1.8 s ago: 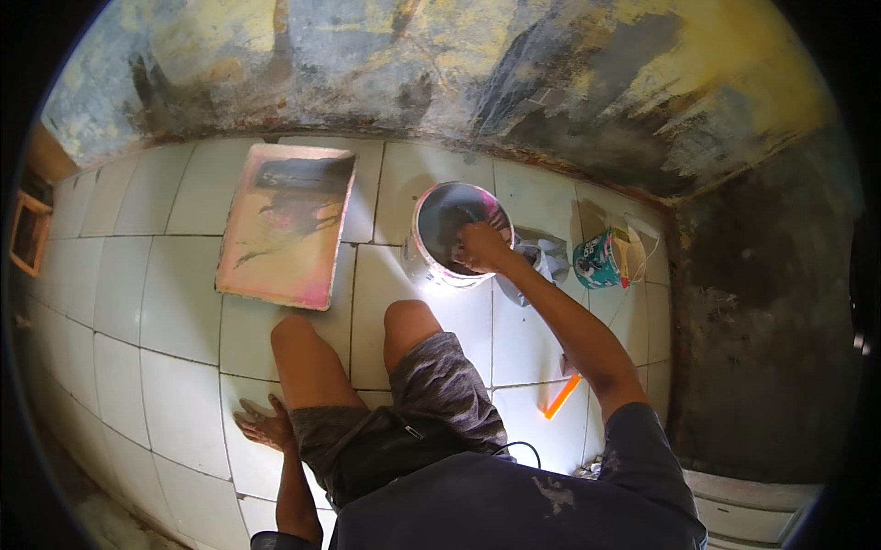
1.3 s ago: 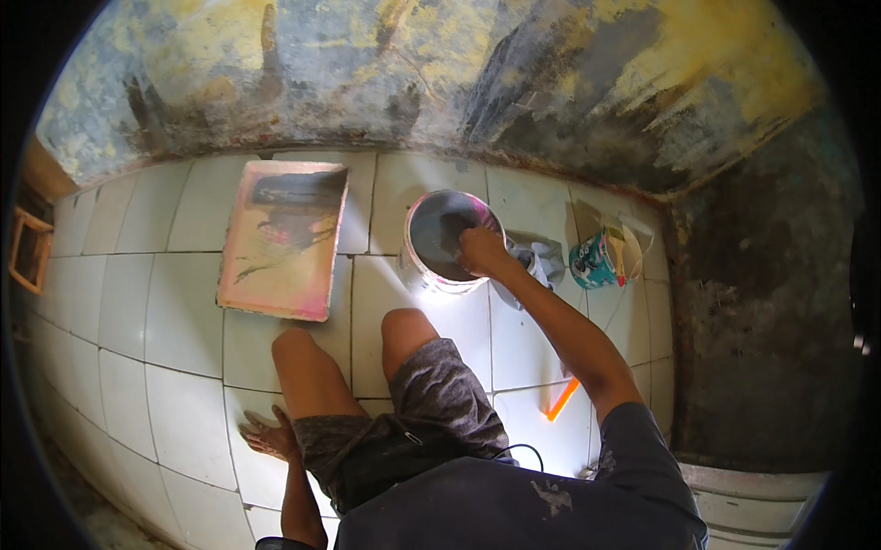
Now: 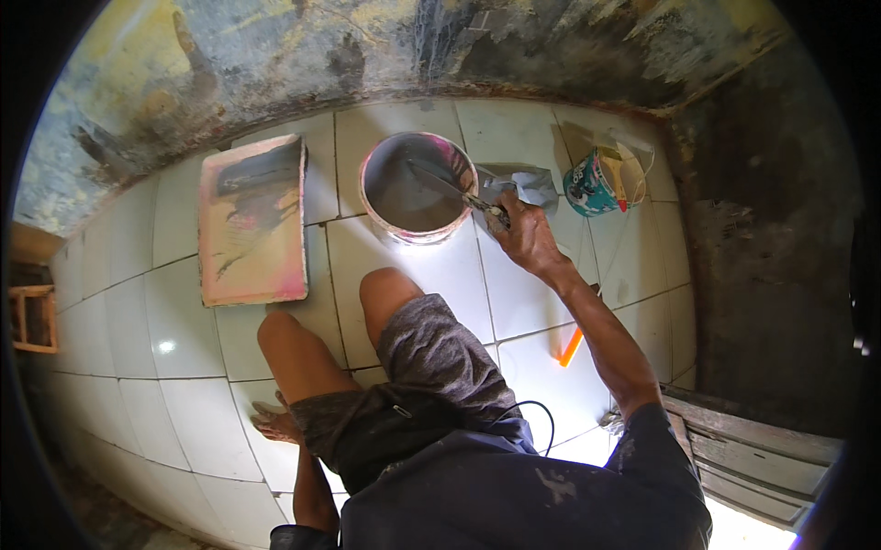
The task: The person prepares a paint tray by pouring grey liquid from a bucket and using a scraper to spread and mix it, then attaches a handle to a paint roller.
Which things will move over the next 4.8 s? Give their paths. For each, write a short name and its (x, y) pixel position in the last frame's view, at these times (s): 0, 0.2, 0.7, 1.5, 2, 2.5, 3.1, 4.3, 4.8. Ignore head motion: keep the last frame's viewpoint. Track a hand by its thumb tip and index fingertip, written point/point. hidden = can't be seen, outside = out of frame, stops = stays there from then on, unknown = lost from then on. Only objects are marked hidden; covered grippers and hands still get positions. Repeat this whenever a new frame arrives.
metal putty scraper: (460, 194) (464, 194) (476, 199) (419, 174) (407, 183) (408, 170) (441, 200) (409, 175) (438, 191)
right hand: (493, 218)/(500, 203) (494, 221)/(500, 206) (498, 220)/(505, 212) (429, 178)/(428, 171) (405, 187)/(413, 178) (406, 172)/(418, 166) (444, 205)/(448, 196) (405, 177)/(410, 167) (443, 192)/(454, 186)

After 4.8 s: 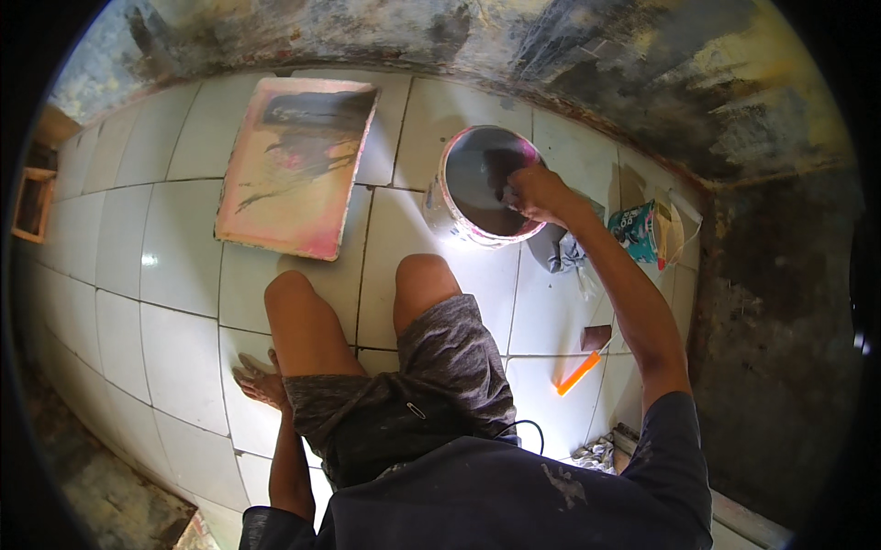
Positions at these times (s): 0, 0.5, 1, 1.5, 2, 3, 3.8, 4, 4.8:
metal putty scraper: (505, 194) (498, 179) (492, 172) (496, 165) (483, 187) (488, 169) (498, 169) (502, 198) (484, 177)
right hand: (511, 198)/(522, 195) (499, 183)/(510, 178) (491, 178)/(503, 172) (495, 163)/(506, 160) (485, 193)/(493, 185) (490, 170)/(499, 169) (502, 166)/(510, 164) (500, 197)/(514, 192) (482, 177)/(491, 174)

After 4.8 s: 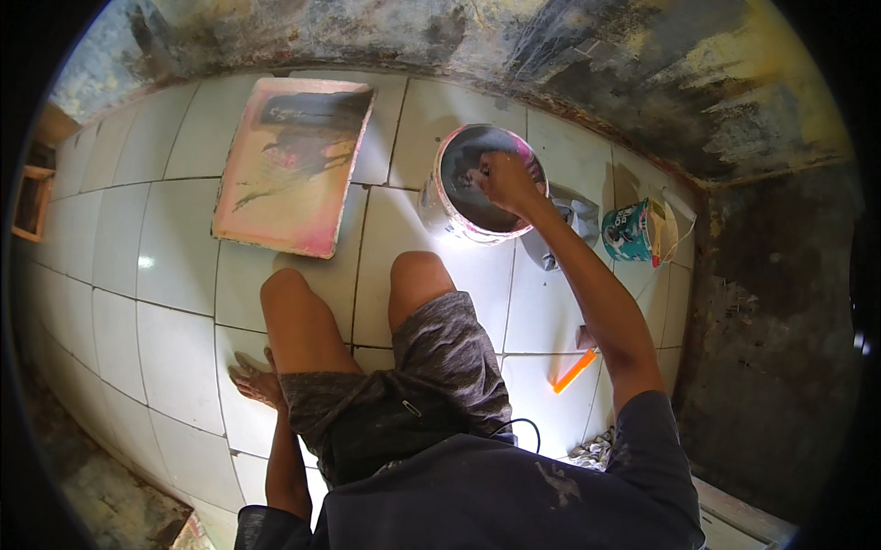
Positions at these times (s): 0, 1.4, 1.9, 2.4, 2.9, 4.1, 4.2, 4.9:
metal putty scraper: (475, 175) (467, 178) (545, 174) (546, 170) (546, 206) (535, 208) (532, 208) (492, 173)
right hand: (474, 175)/(483, 172) (466, 182)/(474, 176) (565, 185)/(570, 177) (560, 177)/(567, 173) (575, 229)/(577, 215) (565, 253)/(565, 225) (562, 248)/(564, 224) (488, 175)/(501, 169)

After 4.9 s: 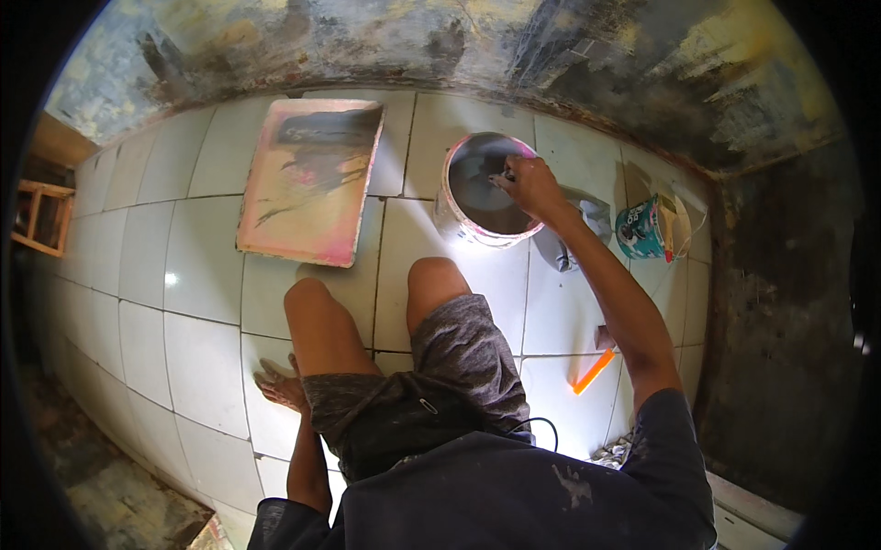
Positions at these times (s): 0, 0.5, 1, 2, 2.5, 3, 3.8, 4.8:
metal putty scraper: (498, 179) (500, 202) (478, 185) (504, 199) (501, 202) (512, 185) (503, 196) (487, 169)
right hand: (494, 181)/(507, 174) (502, 212)/(503, 203) (478, 191)/(487, 185) (502, 200)/(510, 194) (498, 199)/(510, 194) (509, 185)/(517, 180) (506, 196)/(511, 189) (490, 172)/(502, 170)

